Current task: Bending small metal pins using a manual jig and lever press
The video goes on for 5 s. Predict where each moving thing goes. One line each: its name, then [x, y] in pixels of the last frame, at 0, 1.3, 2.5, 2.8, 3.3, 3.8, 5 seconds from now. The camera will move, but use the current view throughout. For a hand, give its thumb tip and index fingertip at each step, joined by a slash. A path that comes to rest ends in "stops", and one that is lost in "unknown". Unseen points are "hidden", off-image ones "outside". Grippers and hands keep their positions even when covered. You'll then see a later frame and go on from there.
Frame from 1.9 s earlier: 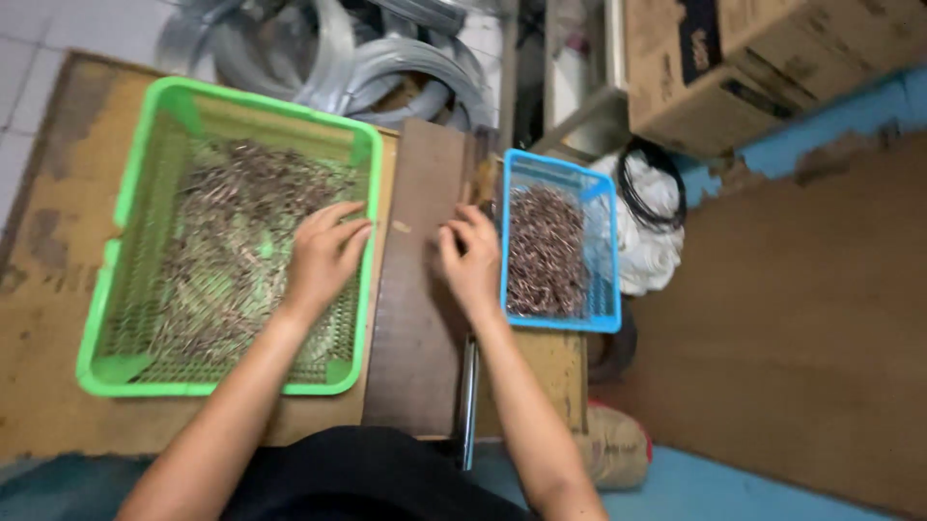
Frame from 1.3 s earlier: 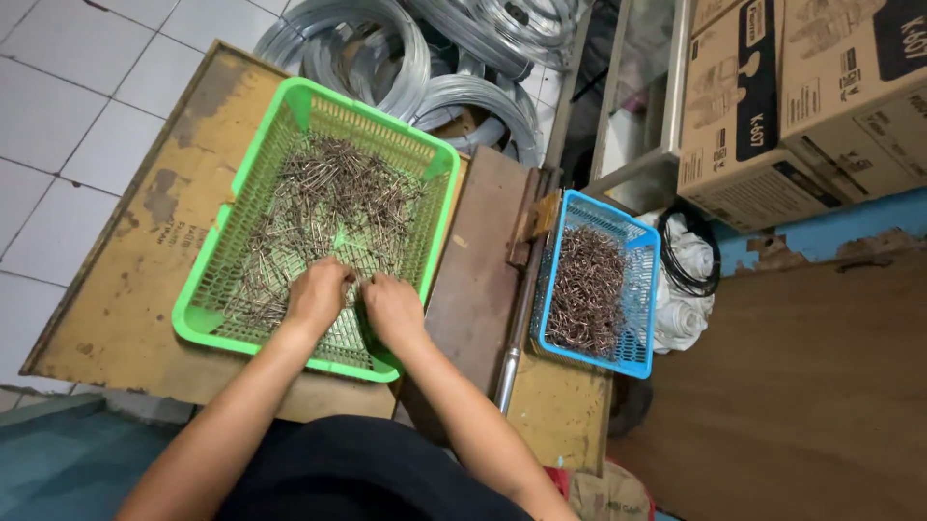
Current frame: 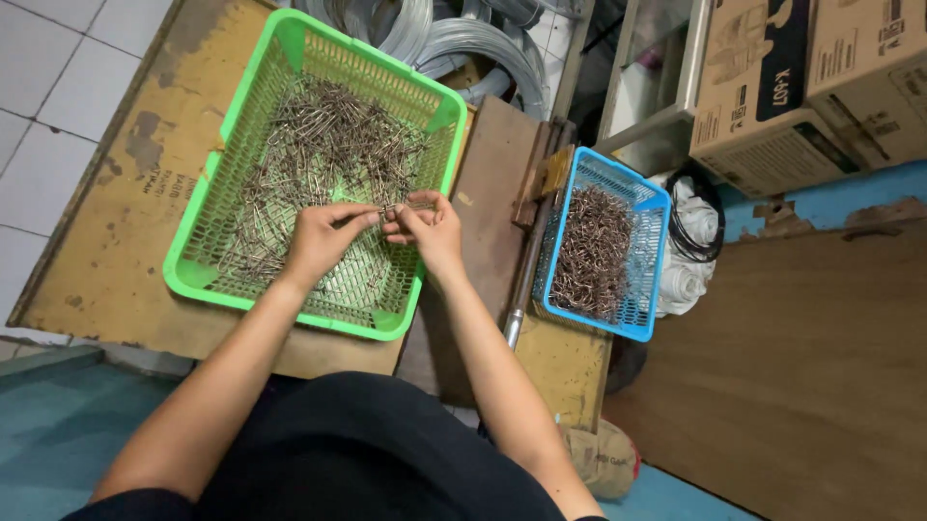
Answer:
steel press lever with chrome handle: [516, 316] [516, 316] [567, 295] [556, 299] [543, 299] [530, 306] [526, 307]
copper U-shaped pins (first set): [385, 214] [433, 194] [534, 181] [537, 187] [543, 189] stops
left hand: [380, 217]/[377, 207] [413, 196]/[412, 183] [522, 179]/[523, 171] [526, 186]/[528, 179] [534, 189]/[538, 183] [534, 191]/[538, 187] [535, 188]/[540, 178]
right hand: [398, 208]/[411, 196] [488, 241]/[492, 231] [589, 287]/[556, 289] [579, 287]/[549, 295] [562, 285]/[534, 295] [532, 296]/[521, 292] [520, 310]/[491, 354]

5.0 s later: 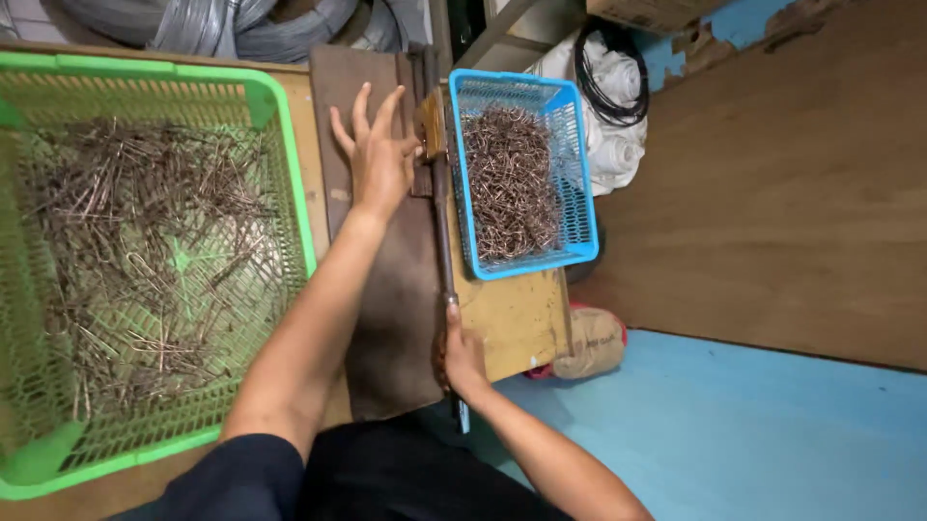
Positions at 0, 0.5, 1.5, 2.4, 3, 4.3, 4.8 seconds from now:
copper U-shaped pins (first set): [429, 151] [427, 152] [425, 163] [400, 225] [419, 232] hidden hidden
left hand: [412, 155]/[413, 142] [421, 157]/[422, 149] [417, 164]/[418, 158] [395, 216]/[393, 209] [407, 235]/[405, 227] [520, 185]/[517, 154] [249, 291]/[240, 265]
right hand: [448, 306]/[436, 361] [447, 309]/[434, 362] [510, 323]/[444, 355] [444, 315]/[437, 318] [439, 227]/[444, 225] [552, 191]/[559, 185] [309, 249]/[309, 239]

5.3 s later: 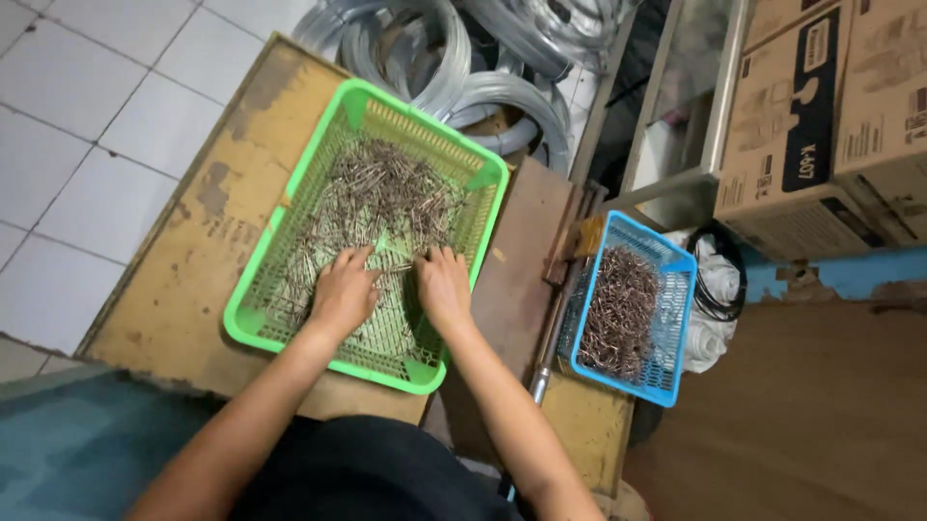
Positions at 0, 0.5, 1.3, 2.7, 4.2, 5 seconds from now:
steel press lever with chrome handle: [542, 373] [542, 373] [542, 373] [583, 376] [557, 378] [552, 369]
copper U-shaped pins (second set): hidden [421, 283] [470, 289] [553, 242] [580, 258] [578, 251]
left hand: [377, 295]/[378, 277] [412, 282]/[418, 264] [456, 288]/[463, 281] [540, 239]/[545, 235] [573, 254]/[575, 252] [575, 247]/[574, 243]
right hand: [426, 270]/[418, 268] [431, 281]/[423, 286] [482, 294]/[481, 288] [614, 362]/[595, 367] [565, 382]/[522, 390] [558, 380]/[531, 417]

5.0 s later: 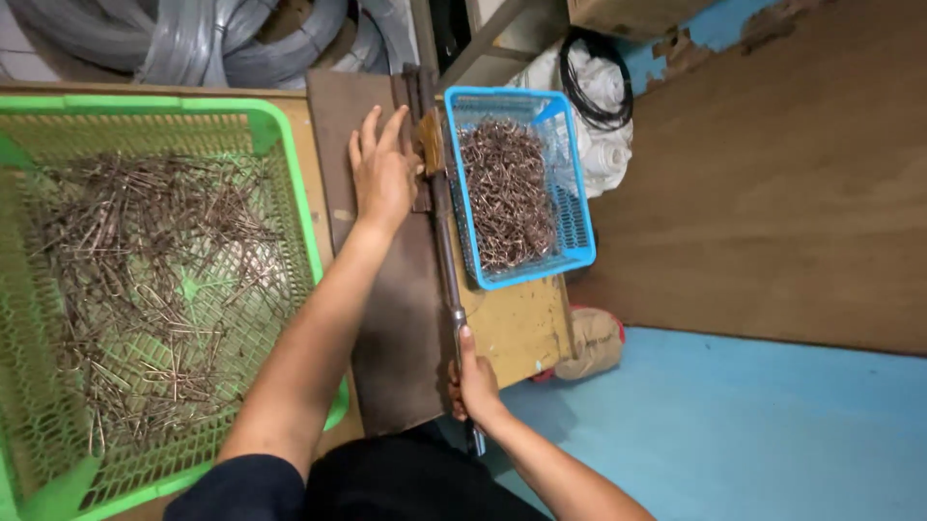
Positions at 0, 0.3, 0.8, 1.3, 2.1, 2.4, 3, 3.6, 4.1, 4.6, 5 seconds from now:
steel press lever with chrome handle: [459, 317] [458, 319] [459, 319] [459, 319] [484, 319] [465, 318] [456, 319] stops
copper U-shaped pins (second set): [427, 169] [429, 172] [430, 173] [430, 176] [433, 192] [417, 215] [432, 223] [479, 227] hidden hidden hidden
left hand: [420, 166]/[418, 162] [415, 170]/[419, 175] [417, 167]/[410, 136] [423, 176]/[423, 169] [421, 193]/[422, 187] [403, 213]/[401, 207] [415, 226]/[411, 215] [465, 235]/[467, 226] [529, 159]/[524, 138] [351, 250]/[350, 274] [191, 358]/[181, 339]
right hand: [468, 328]/[459, 379] [467, 330]/[456, 377] [469, 330]/[457, 381] [462, 328]/[449, 384] [528, 340]/[476, 403] [469, 334]/[450, 368] [461, 258]/[468, 247] [490, 229]/[497, 225] [589, 170]/[585, 164] [395, 226]/[398, 214] [235, 333]/[224, 327]

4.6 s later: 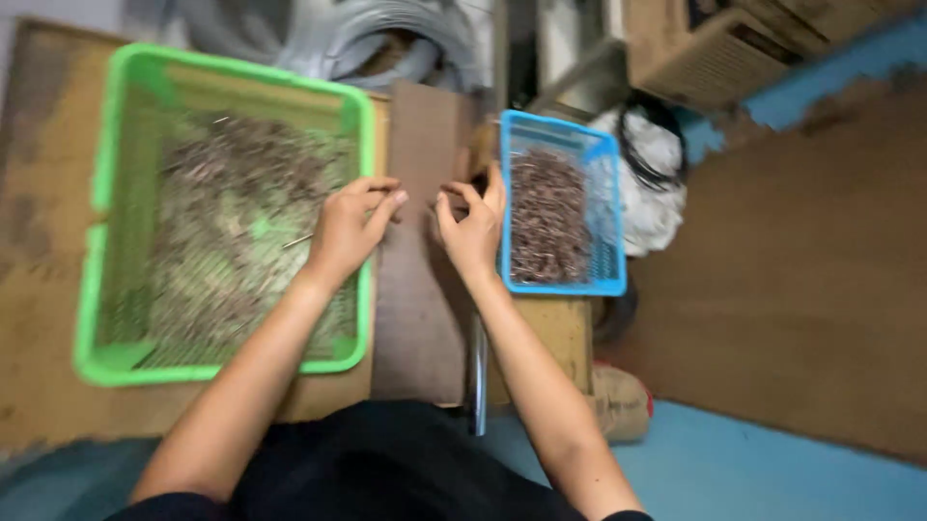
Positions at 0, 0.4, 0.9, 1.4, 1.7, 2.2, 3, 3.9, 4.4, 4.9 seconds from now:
steel press lever with chrome handle: [478, 316] [478, 316] [478, 316] [478, 316] [478, 316] [478, 316] [478, 316] [480, 304] [514, 292] [511, 295]
copper U-shaped pins (third set): hidden hidden hidden [324, 243] [316, 256] [319, 266] [321, 249] [411, 191] [453, 167] [458, 164]
left hand: [403, 201]/[397, 223] [253, 277]/[249, 261] [260, 264]/[263, 256] [283, 268]/[275, 241] [288, 269]/[291, 259] [298, 290]/[293, 243] [295, 265]/[294, 254] [385, 193]/[386, 188] [435, 163]/[435, 160] [438, 163]/[438, 159]
right hand: [442, 199]/[447, 188] [291, 265]/[285, 257] [288, 253]/[283, 242] [343, 228]/[338, 237] [337, 241]/[335, 251] [335, 246]/[336, 261] [345, 239]/[345, 249] [485, 295]/[487, 296] [548, 271]/[520, 278] [543, 271]/[515, 281]

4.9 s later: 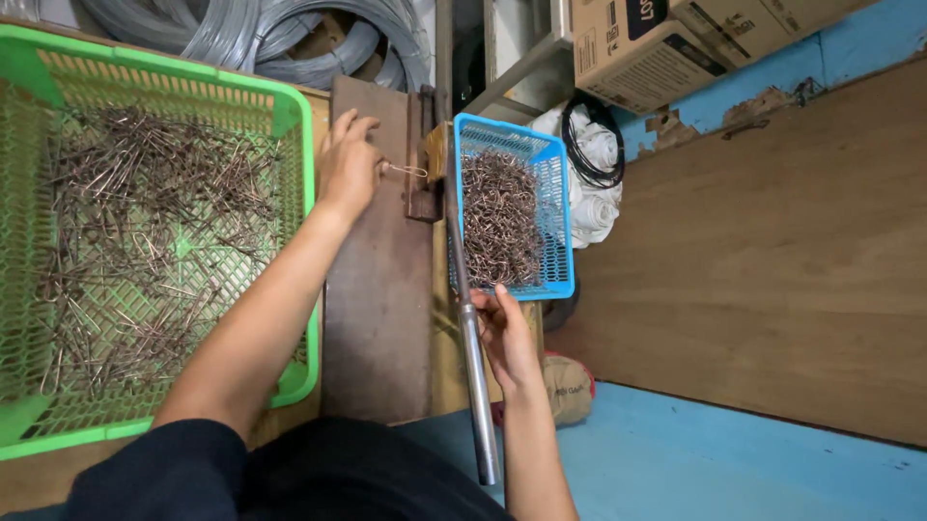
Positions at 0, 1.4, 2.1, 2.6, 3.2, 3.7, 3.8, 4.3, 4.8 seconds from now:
steel press lever with chrome handle: [468, 311] [448, 315] [443, 317] stops
copper U-shaped pins (third set): [407, 169] [435, 181] [436, 181] [436, 182] [443, 179] [437, 179] stops
left hand: [386, 168]/[386, 163] [420, 179]/[418, 175] [420, 179]/[420, 179] [419, 180]/[417, 178] [421, 177]/[420, 175] [421, 174]/[412, 150] [416, 175]/[411, 162] [424, 172]/[424, 169] [422, 178]/[425, 176]
right hand: [500, 287]/[472, 297] [461, 294]/[448, 302] [448, 303]/[443, 305] [443, 301]/[430, 311] [448, 332]/[426, 383] [439, 329]/[414, 383] stops

